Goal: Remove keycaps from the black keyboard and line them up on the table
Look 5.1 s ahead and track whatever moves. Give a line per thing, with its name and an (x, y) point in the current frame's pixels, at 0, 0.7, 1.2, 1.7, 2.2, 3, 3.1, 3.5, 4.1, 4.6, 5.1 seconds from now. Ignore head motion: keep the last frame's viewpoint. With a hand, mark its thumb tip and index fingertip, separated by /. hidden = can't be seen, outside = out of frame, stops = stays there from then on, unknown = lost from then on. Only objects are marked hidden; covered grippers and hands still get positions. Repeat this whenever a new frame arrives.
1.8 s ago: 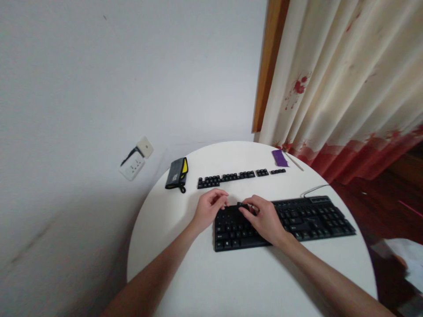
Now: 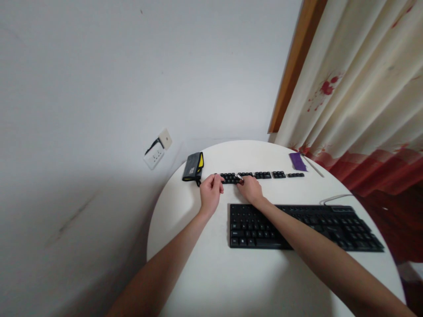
wire keycap puller: (240, 179) (240, 178) (264, 171) (291, 199) (287, 203) (283, 209) (283, 209) (284, 208) (279, 208) (278, 213) (282, 207)
black keycap: hidden hidden hidden hidden hidden (278, 222) (278, 222) (279, 221) (263, 207) (262, 211) (255, 205)
left hand: (220, 175)/(224, 182) (220, 175)/(223, 182) (218, 174)/(222, 182) (251, 207)/(254, 216) (252, 205)/(251, 212) (251, 205)/(251, 212) (251, 205)/(251, 212) (252, 205)/(251, 212) (258, 211)/(257, 200) (259, 215)/(259, 210) (257, 209)/(256, 205)
right hand: (240, 184)/(241, 186) (239, 184)/(240, 185) (259, 170)/(255, 179) (287, 189)/(283, 197) (279, 202)/(280, 211) (277, 209)/(277, 214) (277, 209)/(277, 214) (276, 208)/(278, 211) (273, 204)/(272, 211) (268, 207)/(268, 214) (282, 198)/(278, 210)

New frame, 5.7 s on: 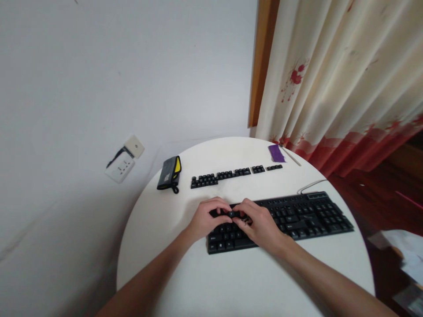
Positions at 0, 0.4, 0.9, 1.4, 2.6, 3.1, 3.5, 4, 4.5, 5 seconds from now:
wire keycap puller: (245, 217) (245, 217) (249, 203) (227, 185) (223, 179) (240, 172) (275, 184) (270, 201) (264, 205) (264, 207)
black keycap: (232, 214) (233, 214) (240, 201) (224, 188) (220, 182) stops
left hand: (234, 220)/(232, 213) (235, 221)/(233, 215) (212, 194)/(221, 200) (190, 183)/(202, 191) (190, 182)/(203, 191) (188, 182)/(200, 191) (198, 187)/(208, 196) (208, 192)/(216, 202) stops
right hand: (237, 219)/(233, 214) (237, 220)/(233, 216) (242, 204)/(242, 204) (227, 190)/(228, 190) (223, 185)/(225, 185) (232, 171)/(233, 179) (279, 170)/(265, 178) (263, 198)/(263, 208) (257, 205)/(257, 215) (257, 207)/(258, 214)

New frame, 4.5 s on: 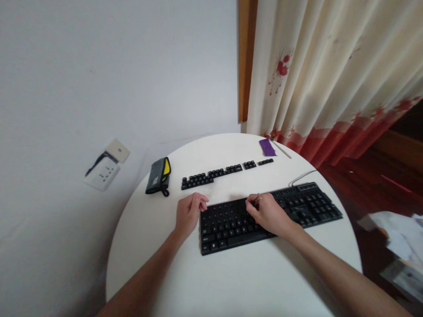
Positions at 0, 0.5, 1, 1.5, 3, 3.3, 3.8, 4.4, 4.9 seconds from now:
wire keycap puller: (255, 202) (255, 204) (257, 204) (257, 204) (243, 216) (242, 217) (241, 217) (245, 214) (248, 207)
black keycap: hidden hidden (253, 218) (253, 218) (224, 216) (224, 215) (224, 215) (226, 211) (223, 211)
left hand: (199, 193)/(207, 203) (199, 194)/(208, 204) (200, 194)/(208, 204) (200, 194)/(208, 204) (223, 217)/(225, 210) (224, 218)/(225, 211) (224, 218)/(225, 212) (224, 215)/(226, 211) (222, 213)/(222, 209)
right hand: (248, 202)/(248, 212) (249, 204)/(250, 211) (250, 204)/(253, 211) (249, 203)/(252, 210) (231, 217)/(231, 220) (231, 217)/(230, 220) (230, 217)/(229, 219) (234, 211)/(231, 215) (246, 204)/(237, 208)

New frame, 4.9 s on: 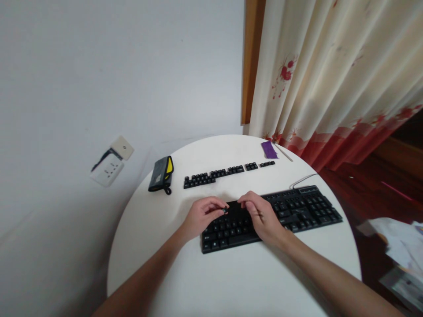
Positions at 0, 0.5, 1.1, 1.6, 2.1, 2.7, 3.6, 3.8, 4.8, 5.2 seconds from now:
wire keycap puller: (250, 207) (238, 221) (238, 183) (223, 182) (222, 178) (221, 177) (270, 191) (265, 200) stops
black keycap: (225, 210) (227, 217) (228, 182) (219, 185) (217, 181) stops
left hand: (224, 212)/(223, 208) (226, 217)/(224, 212) (197, 188)/(202, 192) (194, 186)/(200, 191) (194, 186)/(199, 191) (192, 184)/(197, 190) (210, 199)/(213, 205) stops
right hand: (248, 203)/(239, 207) (230, 222)/(226, 216) (231, 185)/(231, 183) (223, 187)/(225, 189) (222, 183)/(223, 184) (220, 183)/(222, 184) (267, 179)/(262, 188) (261, 191)/(260, 203) (255, 201)/(255, 207) (256, 199)/(259, 209)

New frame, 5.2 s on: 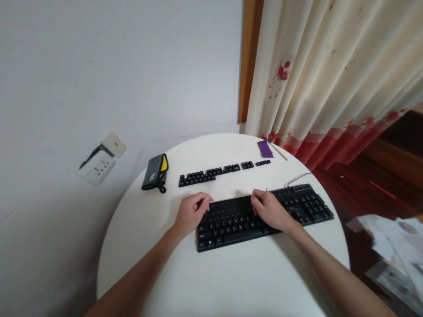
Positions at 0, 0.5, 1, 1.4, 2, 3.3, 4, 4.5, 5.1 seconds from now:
wire keycap puller: (258, 200) (259, 200) (261, 199) (250, 208) (243, 218) (254, 208) (239, 218) (234, 185) (223, 178)
black keycap: (255, 213) (255, 213) (251, 209) (231, 208) (225, 216) (219, 207) (226, 215) (225, 184) (218, 182)
left hand: (209, 198)/(211, 204) (209, 199)/(212, 204) (210, 199)/(212, 206) (220, 211)/(223, 202) (224, 222)/(226, 210) (218, 207)/(223, 205) (225, 220)/(225, 213) (198, 192)/(203, 194) (193, 188)/(199, 189)
right hand: (252, 198)/(255, 207) (252, 198)/(254, 207) (253, 193)/(257, 202) (242, 207)/(241, 211) (234, 220)/(230, 220) (255, 197)/(248, 213) (231, 219)/(225, 214) (228, 187)/(228, 186) (222, 183)/(225, 185)

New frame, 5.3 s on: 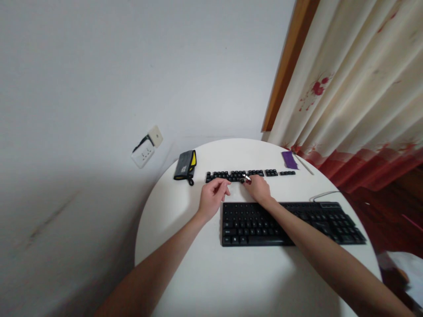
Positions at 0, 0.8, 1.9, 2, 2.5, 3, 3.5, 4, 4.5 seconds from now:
wire keycap puller: (247, 178) (254, 176) (295, 203) (294, 205) (286, 208) (292, 205) (294, 204) (276, 217) (271, 219)
black keycap: hidden hidden hidden hidden hidden (286, 216) (279, 207) (254, 214) (253, 214)
left hand: (228, 183)/(230, 185) (227, 182)/(229, 185) (239, 197)/(240, 201) (240, 197)/(240, 201) (240, 197)/(242, 201) (240, 199)/(241, 202) (241, 199)/(243, 203) (253, 219)/(255, 204) (253, 220)/(255, 209)
right hand: (246, 184)/(247, 185) (247, 175)/(250, 181) (288, 196)/(289, 210) (287, 196)/(287, 209) (280, 205)/(280, 214) (283, 203)/(286, 213) (287, 195)/(289, 207) (268, 218)/(262, 218) (264, 219)/(258, 217)

